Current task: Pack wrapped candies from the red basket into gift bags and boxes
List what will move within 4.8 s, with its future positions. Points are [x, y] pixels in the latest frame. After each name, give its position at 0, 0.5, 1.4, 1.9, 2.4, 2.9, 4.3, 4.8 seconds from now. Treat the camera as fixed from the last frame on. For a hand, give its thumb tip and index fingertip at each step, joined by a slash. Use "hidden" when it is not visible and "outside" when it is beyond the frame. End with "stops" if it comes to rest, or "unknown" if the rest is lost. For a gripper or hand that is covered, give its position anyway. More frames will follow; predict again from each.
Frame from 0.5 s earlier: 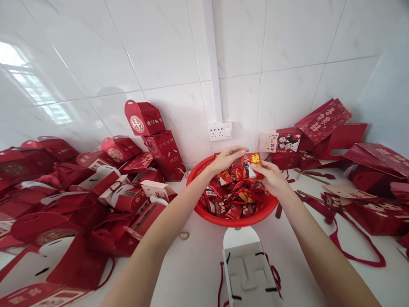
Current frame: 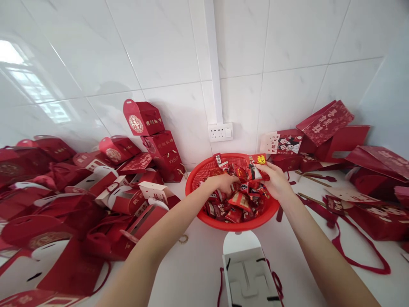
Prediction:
large red packet with wedding couple print: [257, 165] [258, 165] [256, 168] [265, 165] [264, 166] [264, 167] [267, 167] [270, 167]
left hand: [229, 198]/[239, 184] [238, 192]/[243, 180] [249, 167]/[234, 172] [238, 180]/[244, 187] [232, 200]/[243, 194] [237, 206]/[246, 200] [231, 179]/[235, 177] [238, 186]/[236, 185]
right hand: [254, 165]/[254, 163] [254, 165]/[255, 163] [246, 168]/[246, 165] [254, 163]/[258, 160] [253, 165]/[258, 160] [253, 165]/[257, 162] [253, 164]/[260, 162] [254, 164]/[260, 160]

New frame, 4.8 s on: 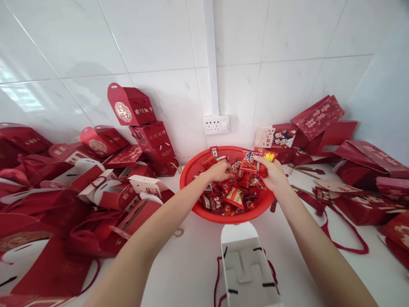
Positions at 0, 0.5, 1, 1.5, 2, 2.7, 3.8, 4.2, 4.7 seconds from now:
large red packet with wedding couple print: [267, 159] [265, 159] [265, 159] [266, 160] [266, 159] [274, 154] [262, 206] [268, 206] outside
red jujube snack packet: [248, 165] [249, 165] [249, 165] [248, 165] [249, 164] [252, 162] [244, 229] [243, 229] [239, 236]
small red and gold candy: hidden hidden hidden hidden [227, 172] [228, 170] [192, 200] [201, 199] [201, 206]
left hand: [233, 180]/[231, 178] [225, 206]/[233, 206] [227, 183]/[231, 186] [230, 188]/[230, 188] [231, 179]/[229, 177] [234, 173]/[231, 161] [184, 191]/[190, 198] [181, 189]/[192, 193] [201, 206]/[205, 195]
right hand: [251, 157]/[257, 153] [251, 157]/[257, 153] [252, 158]/[258, 151] [251, 159]/[258, 153] [251, 159]/[256, 154] [254, 156]/[255, 151] [245, 207]/[227, 204] [246, 211]/[230, 196] [244, 266]/[190, 287]

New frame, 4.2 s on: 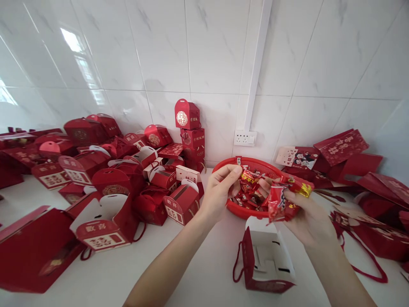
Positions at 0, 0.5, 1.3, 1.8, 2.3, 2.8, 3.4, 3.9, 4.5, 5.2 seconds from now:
large red packet with wedding couple print: [296, 188] [283, 235] [280, 191] [281, 192] [303, 192] [297, 188] [293, 186] [301, 191] [296, 186] [306, 189]
red jujube snack packet: [277, 201] [273, 206] [267, 212] [272, 214] [281, 210] [284, 213] [284, 211] [282, 215] [291, 213] [295, 219]
small red and gold candy: [250, 178] [252, 181] [261, 189] [260, 191] [270, 189] [267, 188] [265, 187] [265, 189] [266, 190] [268, 192]
left hand: [244, 167]/[241, 175] [255, 178]/[251, 178] [257, 190]/[261, 184] [261, 195]/[263, 183] [267, 188]/[263, 200] [264, 185]/[254, 199] [263, 185]/[259, 194] [262, 186]/[263, 194] [264, 189]/[262, 194] [265, 192]/[267, 191]
right hand: [280, 189]/[268, 181] [275, 224]/[252, 213] [265, 191]/[265, 179] [262, 192]/[262, 189] [279, 186]/[281, 179] [276, 186]/[278, 169] [272, 185]/[272, 168] [273, 191]/[280, 181] [278, 188]/[281, 184] [285, 194]/[287, 187]

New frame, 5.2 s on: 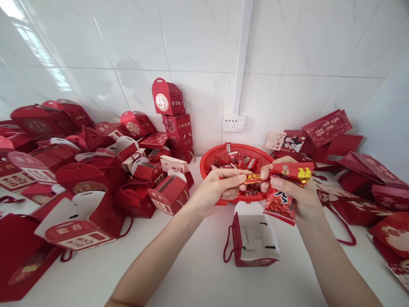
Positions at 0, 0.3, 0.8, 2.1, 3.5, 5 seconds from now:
large red packet with wedding couple print: [292, 172] [301, 170] [276, 191] [294, 171] [298, 168] [290, 176]
red jujube snack packet: [280, 204] [288, 200] [281, 220] [281, 203] [285, 197] [257, 213]
small red and gold candy: [254, 178] [257, 178] [249, 251] stops
small orange-red candy packet with lettering: [222, 201] [225, 190] [233, 187] [255, 185] [260, 193] hidden
left hand: [251, 178]/[253, 177] [237, 161]/[253, 170] [232, 192]/[247, 167] [253, 179]/[250, 169] [255, 187]/[256, 181] [261, 210]/[261, 210]
right hand: [270, 179]/[274, 172] [276, 177]/[278, 171] [258, 203]/[253, 195] [266, 180]/[272, 168] [271, 174]/[275, 166] [293, 156]/[287, 158]

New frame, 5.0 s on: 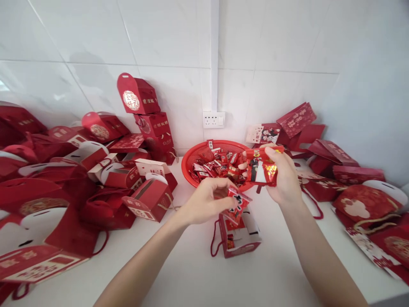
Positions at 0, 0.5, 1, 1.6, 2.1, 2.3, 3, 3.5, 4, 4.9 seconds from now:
large red packet with wedding couple print: [263, 166] [250, 176] [251, 177] [250, 178] [243, 175] [244, 176] [243, 190] [244, 165] [246, 173] [245, 174]
red jujube snack packet: [236, 206] [237, 231] stops
left hand: [240, 202]/[240, 202] [249, 186]/[247, 193] [245, 183]/[244, 197] [251, 195]/[245, 204] [231, 174]/[237, 164] [221, 180]/[229, 165] [226, 178]/[230, 162] [234, 175]/[230, 179] [227, 172]/[226, 186] [230, 170]/[225, 186]
right hand: [264, 148]/[260, 150] [253, 155]/[253, 163] [253, 157]/[253, 165] [254, 156]/[255, 164] [259, 177]/[253, 175] [262, 180]/[253, 190] [276, 204]/[253, 176] [255, 159]/[265, 160] [255, 161]/[258, 164] [254, 157]/[258, 164]

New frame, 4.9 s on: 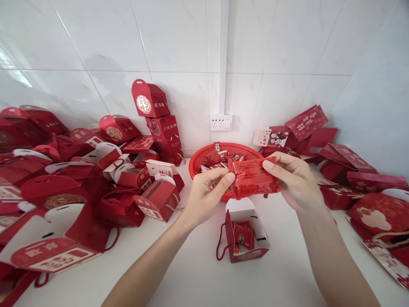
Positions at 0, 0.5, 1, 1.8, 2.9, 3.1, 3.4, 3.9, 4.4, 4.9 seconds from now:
red gift box with cord handles: [247, 233] [247, 233] [247, 233] [247, 233] [251, 239] [254, 247] [254, 250] [253, 250] [254, 237] [257, 247]
large red packet with wedding couple print: [252, 177] [249, 172] [257, 179] [244, 235] hidden hidden hidden hidden hidden hidden
left hand: [237, 174]/[232, 189] [233, 169]/[229, 183] [230, 168]/[231, 170] [234, 191]/[239, 193] [241, 239]/[245, 193] [242, 243]/[244, 223] [267, 250]/[241, 245] [248, 247]/[239, 236] [256, 231]/[245, 219] [226, 230]/[228, 206]
right hand: [262, 161]/[266, 168] [261, 169]/[262, 166] [264, 177]/[264, 174] [259, 218]/[256, 221] [258, 236]/[269, 234] [258, 240]/[272, 236] [261, 233]/[271, 239] [289, 244]/[287, 239] [264, 244]/[258, 231] [266, 236]/[255, 217]

